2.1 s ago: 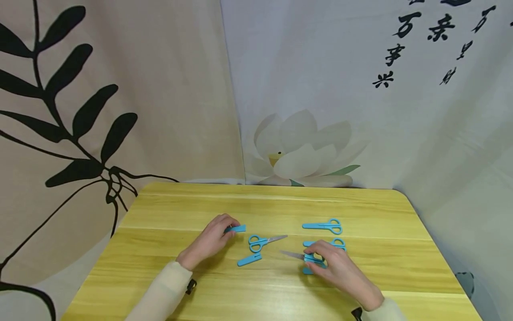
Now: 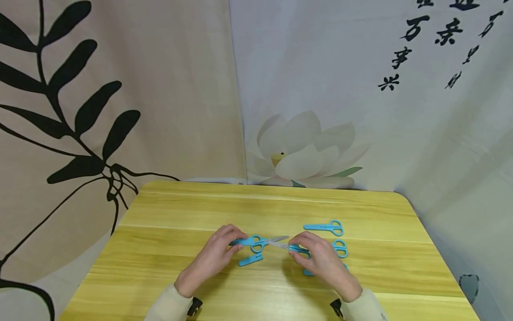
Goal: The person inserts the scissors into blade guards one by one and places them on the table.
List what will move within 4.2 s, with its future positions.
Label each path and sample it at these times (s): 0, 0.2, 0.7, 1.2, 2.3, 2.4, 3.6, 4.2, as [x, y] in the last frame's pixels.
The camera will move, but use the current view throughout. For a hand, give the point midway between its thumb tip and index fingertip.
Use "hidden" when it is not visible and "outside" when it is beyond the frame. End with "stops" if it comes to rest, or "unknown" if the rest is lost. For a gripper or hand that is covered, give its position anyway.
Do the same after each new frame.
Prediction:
small blue-handled scissors: [290, 248] [288, 249] [282, 250] [282, 250] [278, 247] stops
blue plastic blade guard: [243, 242] [243, 243] [243, 246] [244, 248] [249, 246] [250, 246] stops
left hand: [241, 243] [241, 245] [241, 247] [243, 249] [247, 248] [247, 248] [251, 250] [252, 249]
right hand: [285, 249] [282, 249] [278, 251] [277, 251] [273, 247] [273, 248] stops

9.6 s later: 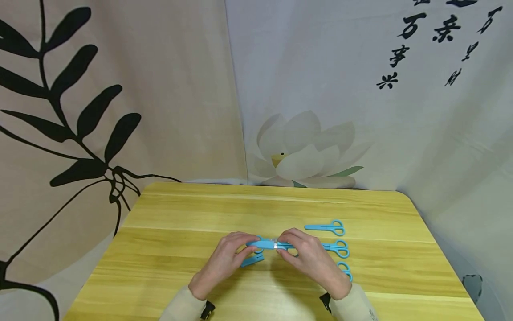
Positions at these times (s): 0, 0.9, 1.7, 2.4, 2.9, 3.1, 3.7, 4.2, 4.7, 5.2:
small blue-handled scissors: [278, 245] [278, 244] [280, 248] [298, 233] [311, 220] [325, 220] [362, 229] [374, 236] stops
blue plastic blade guard: [261, 244] [262, 244] [264, 248] [283, 232] [296, 218] [309, 218] [347, 227] [358, 234] [362, 238] [361, 238]
left hand: [255, 245] [257, 245] [259, 250] [244, 240] [238, 239] unknown
right hand: [272, 247] [271, 246] [274, 249] [292, 235] [305, 223] [318, 222] [353, 230] [366, 237] stops

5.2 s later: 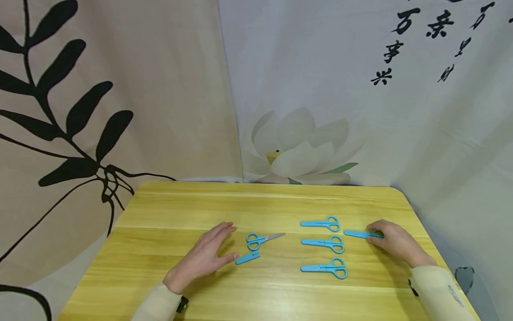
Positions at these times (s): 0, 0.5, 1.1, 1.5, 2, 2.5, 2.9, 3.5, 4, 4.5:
left hand: [232, 241] [228, 241] [216, 243] [213, 244] [218, 245] [226, 246] [236, 247] unknown
right hand: [361, 234] [332, 228] [271, 247] [247, 254] [242, 252] [256, 256] [265, 249] [266, 243] [266, 244] [259, 240]

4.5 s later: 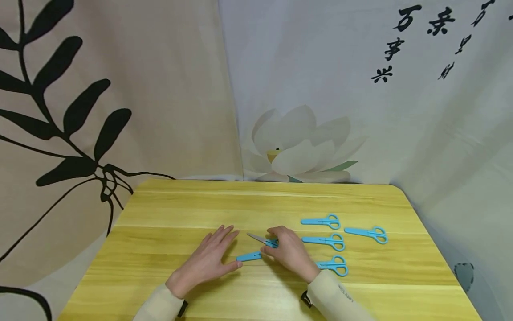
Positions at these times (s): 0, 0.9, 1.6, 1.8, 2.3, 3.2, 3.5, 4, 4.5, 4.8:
small blue-handled scissors: [269, 243] [269, 242] [270, 237] [273, 236] [279, 235] [288, 242] [289, 245] [284, 247] stops
blue plastic blade guard: [249, 257] [249, 257] [249, 257] [249, 257] [250, 256] [245, 247] [243, 244] [245, 243] stops
left hand: [236, 246] [236, 248] [238, 251] [243, 255] [249, 260] [244, 249] [241, 246] [243, 245] stops
right hand: [260, 239] [262, 244] [263, 239] [265, 238] [271, 237] [283, 245] [283, 247] [280, 249] stops

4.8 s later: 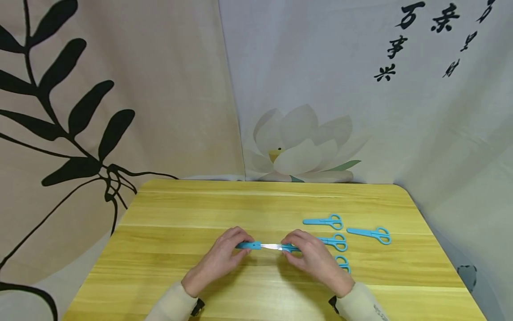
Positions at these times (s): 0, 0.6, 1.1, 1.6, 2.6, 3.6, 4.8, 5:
right hand: [278, 249] [271, 247] [270, 247] [270, 247] stops

